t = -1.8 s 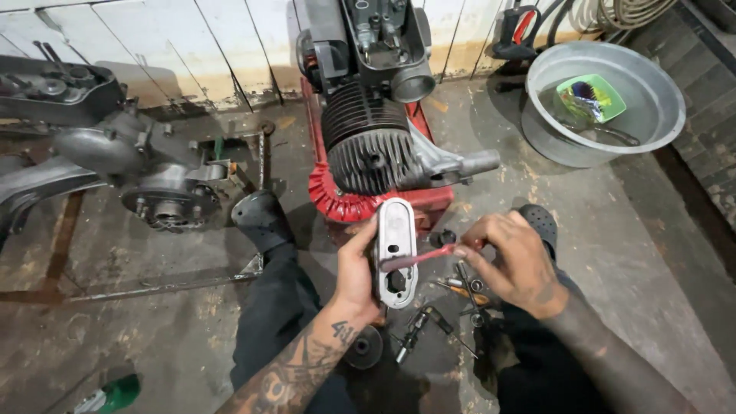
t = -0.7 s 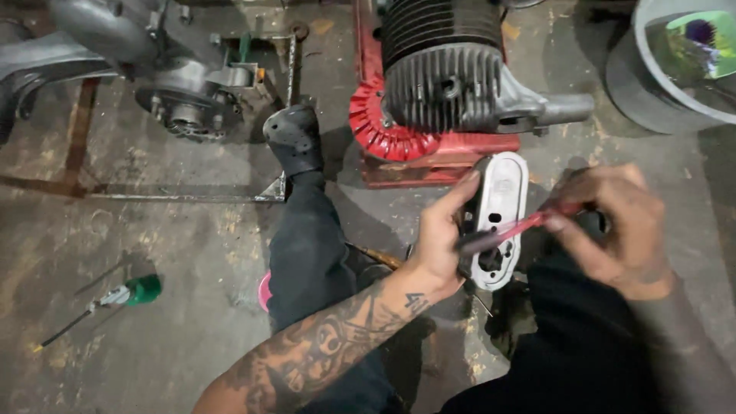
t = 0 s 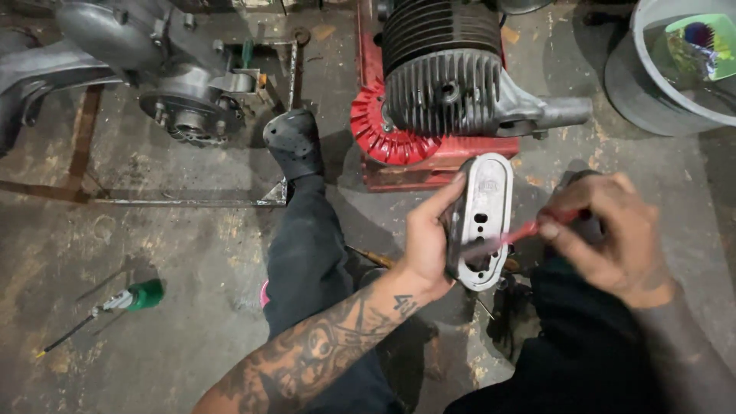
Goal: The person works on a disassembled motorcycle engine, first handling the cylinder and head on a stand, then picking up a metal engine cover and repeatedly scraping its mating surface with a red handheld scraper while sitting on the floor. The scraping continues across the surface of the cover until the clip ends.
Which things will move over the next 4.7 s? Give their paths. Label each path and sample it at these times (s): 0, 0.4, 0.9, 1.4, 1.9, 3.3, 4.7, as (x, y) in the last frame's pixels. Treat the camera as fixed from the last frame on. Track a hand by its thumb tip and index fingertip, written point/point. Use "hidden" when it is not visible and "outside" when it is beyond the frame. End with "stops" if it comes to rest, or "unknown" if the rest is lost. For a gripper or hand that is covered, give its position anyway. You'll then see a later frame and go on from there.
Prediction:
oval silver metal engine cover: (482, 221) (472, 215) (449, 206) (438, 199) (436, 198) (433, 188) (337, 168)
red toothbrush: (520, 233) (530, 198) (486, 242) (502, 215) (491, 230) (483, 225) (634, 158)
left hand: (457, 181)/(495, 179) (443, 179)/(475, 181) (431, 167)/(474, 150) (422, 169)/(444, 148) (416, 162)/(455, 153) (429, 170)/(436, 142) (302, 139)/(343, 129)
right hand: (546, 226)/(559, 218) (550, 209)/(563, 202) (524, 227)/(540, 219) (537, 214)/(562, 209) (525, 221)/(545, 216) (515, 236)/(519, 235) (654, 188)/(663, 194)

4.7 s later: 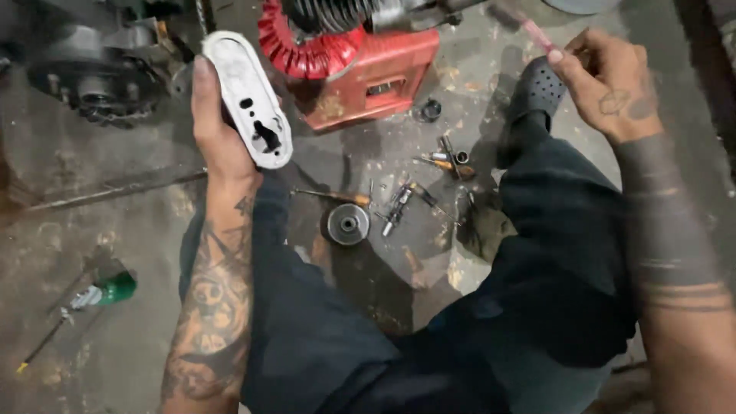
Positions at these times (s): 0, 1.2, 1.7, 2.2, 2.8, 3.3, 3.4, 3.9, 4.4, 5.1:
oval silver metal engine cover: (247, 100) (265, 182) (240, 224) outside (310, 239) (241, 238) (223, 242) (198, 254) (197, 250) (226, 242)
red toothbrush: (535, 33) (586, 82) (500, 90) (514, 145) (527, 196) (396, 224) (398, 219) (395, 218) (392, 213) (409, 188)
left hand: (197, 71)/(242, 60) (242, 160)/(253, 148) (221, 206)/(220, 191) outside/(84, 410) (274, 220)/(285, 188) (213, 223)/(220, 192) (197, 233)/(206, 199) (173, 244)/(178, 213) (169, 240)/(172, 215) (201, 223)/(204, 216)
right hand: (558, 57)/(568, 62) (603, 105)/(622, 101) (517, 100)/(526, 105) (526, 137)/(509, 125) (541, 224)/(557, 222) (411, 238)/(414, 234) (411, 236)/(413, 230) (409, 231)/(413, 224) (407, 230)/(409, 217) (410, 217)/(407, 212)

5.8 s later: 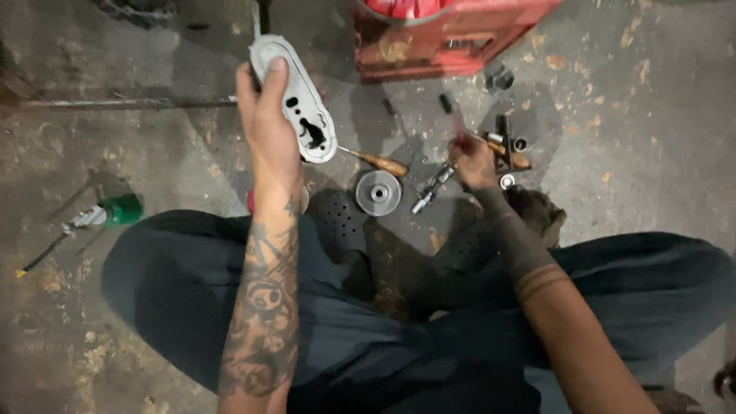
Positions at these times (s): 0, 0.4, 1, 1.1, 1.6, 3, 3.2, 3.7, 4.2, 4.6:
oval silver metal engine cover: (294, 99) (312, 103) (350, 119) (350, 117) (359, 118) (383, 148) (384, 148) (374, 138) (378, 139) (385, 147)
red toothbrush: (457, 122) (413, 103) (409, 104) (410, 106) (401, 120) (408, 176) (427, 134) (394, 161) (422, 125) (425, 128)
left hand: (275, 69)/(278, 57) (302, 69)/(293, 60) (323, 84)/(340, 68) (320, 81)/(338, 70) (330, 86)/(345, 78) (365, 102)/(393, 117) (367, 105)/(394, 123) (351, 96)/(377, 108) (358, 100)/(382, 107) (365, 106)/(392, 120)
right hand: (456, 151)/(452, 145) (421, 125)/(422, 142) (418, 120)/(424, 108) (423, 120)/(430, 110) (419, 127)/(432, 126) (431, 171)/(440, 171) (442, 150)/(448, 152) (418, 162)/(426, 156) (437, 147)/(445, 150) (437, 147)/(447, 156)

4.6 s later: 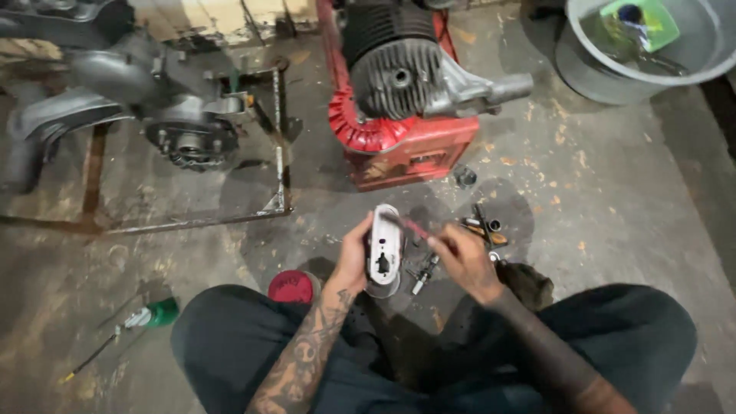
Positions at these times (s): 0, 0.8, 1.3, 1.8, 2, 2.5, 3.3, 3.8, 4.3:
oval silver metal engine cover: (385, 244) (388, 245) (401, 257) (407, 293) (387, 310) (374, 329) (354, 318) (351, 407) outside
red toothbrush: (415, 229) (419, 240) (417, 257) (445, 275) (418, 296) (419, 295) (408, 292) (352, 393) (349, 363)
left hand: (367, 213)/(390, 222) (375, 217)/(387, 221) (391, 228)/(405, 230) (391, 265)/(402, 262) (369, 285)/(381, 280) (356, 306)/(370, 298) (330, 302)/(344, 281) (324, 392)/(337, 361) (327, 406)/(338, 379)
right hand: (426, 244)/(436, 250) (422, 249)/(428, 246) (428, 258)/(433, 254) (450, 279)/(453, 273) (427, 292)/(429, 282) (427, 294)/(430, 284) (412, 285)/(422, 268) (366, 373)/(361, 351) (361, 364)/(362, 339)

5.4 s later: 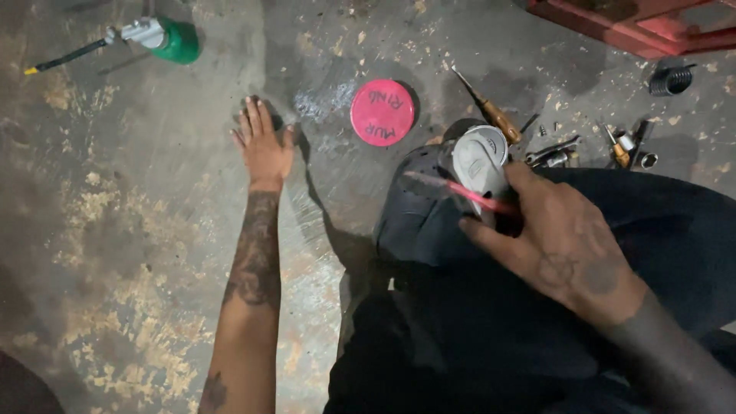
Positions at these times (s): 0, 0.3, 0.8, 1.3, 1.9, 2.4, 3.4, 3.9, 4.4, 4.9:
oval silver metal engine cover: (483, 175) (480, 168) (567, 82) (596, 121) (622, 155) (570, 126) (564, 96) (572, 80) (595, 116) (604, 127)
red toothbrush: (462, 192) (461, 184) (584, 125) (602, 143) (617, 157) (661, 130) (658, 156) (639, 174) (732, 123) (714, 134)
left hand: (292, 129)/(260, 104) (304, 134)/(274, 108) (264, 124)/(269, 116) outside (663, 146)/(634, 131) (552, 75)/(607, 104) (548, 55)/(582, 74) (543, 28)/(613, 52) (585, 60)/(636, 101) (600, 87)/(631, 108)
right hand: (472, 229)/(502, 191) (470, 225)/(508, 202) (543, 166)/(577, 144) outside/(733, 167) (572, 198)/(604, 176) (706, 157)/(690, 165) (699, 169)/(718, 156) (668, 186)/(686, 176) outside outside

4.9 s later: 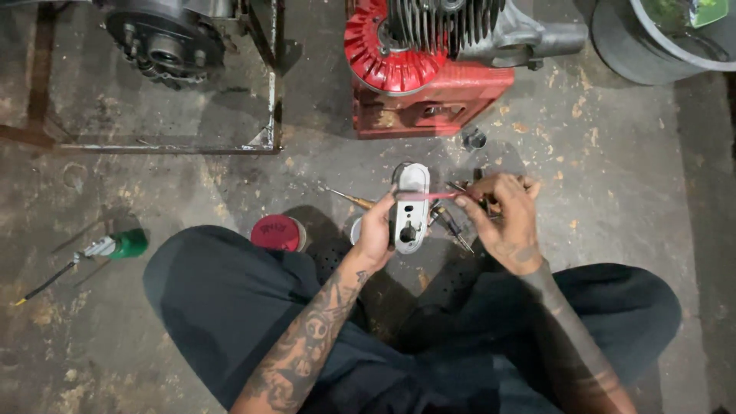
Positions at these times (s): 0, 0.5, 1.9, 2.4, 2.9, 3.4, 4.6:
oval silver metal engine cover: (411, 208) (402, 206) (285, 275) (307, 264) (300, 258) (309, 351) (419, 176)
red toothbrush: (439, 195) (450, 189) (310, 242) (334, 242) (363, 214) (292, 343) (452, 176)
left hand: (392, 190)/(420, 194) (400, 189)/(404, 191) (260, 270)/(292, 262) (284, 260)/(308, 246) (263, 276)/(285, 238) (286, 361)/(289, 330) (392, 164)/(422, 147)
right hand: (456, 199)/(472, 196) (466, 196)/(482, 193) (322, 246)/(337, 234) (349, 235)/(360, 229) (384, 215)/(382, 201) (303, 339)/(304, 317) (465, 189)/(479, 188)

